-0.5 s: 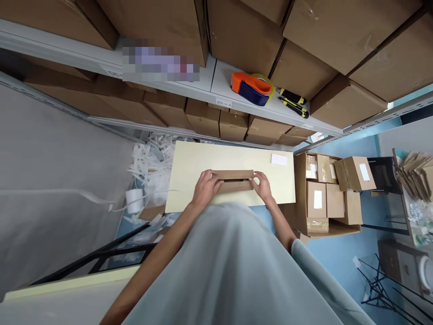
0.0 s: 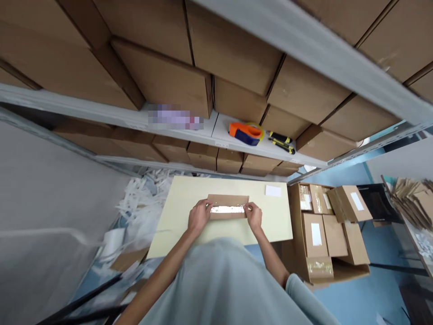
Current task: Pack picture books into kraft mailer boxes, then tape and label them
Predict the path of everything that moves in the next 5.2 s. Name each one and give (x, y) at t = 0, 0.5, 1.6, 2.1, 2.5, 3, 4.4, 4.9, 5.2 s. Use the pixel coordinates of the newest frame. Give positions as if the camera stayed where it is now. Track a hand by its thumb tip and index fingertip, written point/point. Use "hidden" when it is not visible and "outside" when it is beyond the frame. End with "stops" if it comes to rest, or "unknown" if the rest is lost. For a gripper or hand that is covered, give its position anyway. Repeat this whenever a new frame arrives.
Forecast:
kraft mailer box: (227, 207) (223, 208) (184, 229) (184, 229) (184, 229) (184, 229) (219, 203) (229, 205) (236, 206)
orange and blue tape dispenser: (246, 134) (246, 134) hidden (223, 204) (221, 211) (225, 230) (234, 202) (245, 204) (275, 208)
left hand: (210, 206)/(212, 205) (212, 189)/(215, 189) (200, 180)/(206, 175) (199, 195)/(209, 190) (198, 206)/(207, 208) (207, 218)/(209, 219) (208, 200)/(205, 200) (215, 201)/(214, 200) (218, 202)/(217, 201)
right hand: (245, 207)/(244, 207) (248, 188)/(245, 190) unknown

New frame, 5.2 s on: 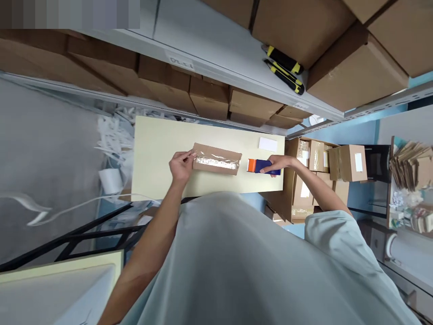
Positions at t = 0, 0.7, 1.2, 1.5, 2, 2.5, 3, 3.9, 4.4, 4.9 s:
orange and blue tape dispenser: (263, 167) (256, 167) (233, 66) (210, 34) (218, 34) stops
left hand: (194, 153)/(194, 152) (196, 155)/(195, 153) (221, 97)/(226, 71) (208, 91)/(210, 62) (185, 159)/(180, 150) (200, 156)/(198, 157) (189, 159)/(190, 152) (196, 169)/(196, 162) (197, 167)/(197, 163) (186, 162)/(186, 153)
right hand: (259, 177)/(269, 175) (247, 174)/(251, 172) (232, 89)/(236, 73) (216, 50)/(213, 37) (229, 158)/(240, 145) (231, 159)/(239, 155) (236, 163)/(238, 162) (234, 170)/(234, 167) (234, 169)/(233, 167) (232, 170)/(229, 171)

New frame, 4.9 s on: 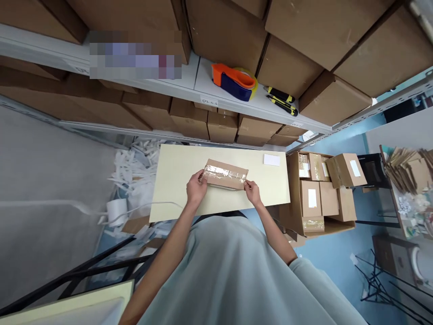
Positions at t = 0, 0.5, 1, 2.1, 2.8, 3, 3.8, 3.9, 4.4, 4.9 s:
kraft mailer box: (225, 175) (222, 174) (214, 169) (214, 163) stops
orange and blue tape dispenser: (235, 82) (235, 82) (235, 82) (260, 159) (250, 204) (247, 213) (250, 210) (257, 207) (260, 189) (259, 188)
left hand: (205, 177)/(204, 170) (200, 178)/(199, 169) (196, 180)/(189, 171) (240, 155)/(232, 145) (241, 198)/(242, 194) (237, 207)/(236, 203) unknown
right hand: (244, 182)/(241, 184) (239, 178)/(237, 180) (238, 177)/(235, 179) (264, 176)/(255, 170) (253, 216)/(245, 200) (253, 223)/(247, 210) (256, 218)/(258, 213) (261, 214)/(265, 209) (259, 197)/(263, 192) (257, 195)/(261, 190)

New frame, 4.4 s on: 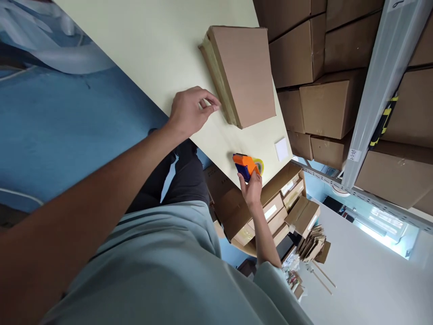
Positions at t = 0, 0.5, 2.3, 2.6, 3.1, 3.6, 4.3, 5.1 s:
kraft mailer box: (240, 76) (240, 76) (249, 83) (249, 83) (236, 88) (236, 104) (239, 94) (242, 96)
orange and blue tape dispenser: (248, 167) (245, 164) (267, 139) (266, 147) (230, 146) (257, 149) (239, 149) (258, 140)
left hand: (217, 107)/(218, 105) (224, 105)/(224, 101) (252, 101)/(252, 57) (267, 111)/(260, 62) (232, 116)/(256, 79) (222, 136)/(254, 105) (247, 130)/(257, 113) (250, 132)/(254, 117)
right hand: (238, 174)/(245, 172) (237, 169)/(243, 168) (264, 148)/(267, 142) (261, 154)/(264, 149) (229, 157)/(227, 148) (260, 160)/(257, 152) (238, 161)/(240, 149) (257, 151)/(259, 145)

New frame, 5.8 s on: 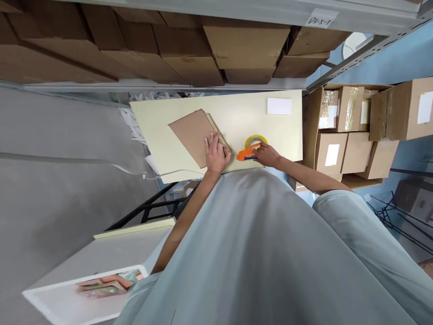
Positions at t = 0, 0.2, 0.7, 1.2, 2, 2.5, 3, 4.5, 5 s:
kraft mailer box: (199, 137) (198, 137) (196, 139) (160, 149) (198, 138) (200, 135) (205, 137) (231, 125) (237, 130)
orange and blue tape dispenser: (252, 149) (262, 142) (249, 130) (205, 7) outside stops
left hand: (228, 150)/(228, 145) (228, 151)/(229, 145) (228, 152)/(230, 147) (181, 63)/(179, 33) (193, 142)/(174, 136) (209, 153)/(201, 151) (206, 136)/(179, 113) (214, 146)/(210, 135) (230, 135)/(229, 122)
right hand: (254, 158)/(254, 150) (261, 154)/(262, 146) (244, 138)/(245, 133) (190, 34)/(209, 10) (219, 105)/(229, 88) (216, 153)/(222, 144) (233, 147)/(231, 150) (255, 143)/(256, 128) (276, 123)/(274, 118)

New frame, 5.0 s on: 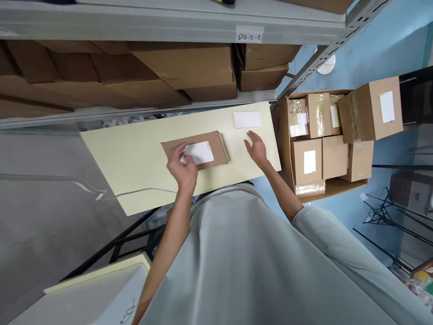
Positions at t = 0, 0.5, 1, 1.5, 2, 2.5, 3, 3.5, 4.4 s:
white shipping label: (247, 119) (246, 120) (244, 120) (233, 116) (225, 120) (225, 121) (195, 139) (141, 175) (108, 173)
left hand: (189, 158)/(188, 144) (239, 133)/(239, 127) (239, 136)/(239, 130) (225, 113)/(226, 115) (211, 118)/(213, 118) (211, 120)/(213, 121) (179, 142)/(183, 142) (96, 156)/(131, 152) (99, 205)/(116, 200)
right hand: (244, 138)/(244, 132) (257, 121)/(257, 119) (258, 121)/(256, 122) (234, 125)/(231, 122) (237, 124)/(233, 114) (238, 125)/(234, 112) (234, 123)/(235, 113) (156, 178)/(178, 175) (123, 178)/(152, 173)

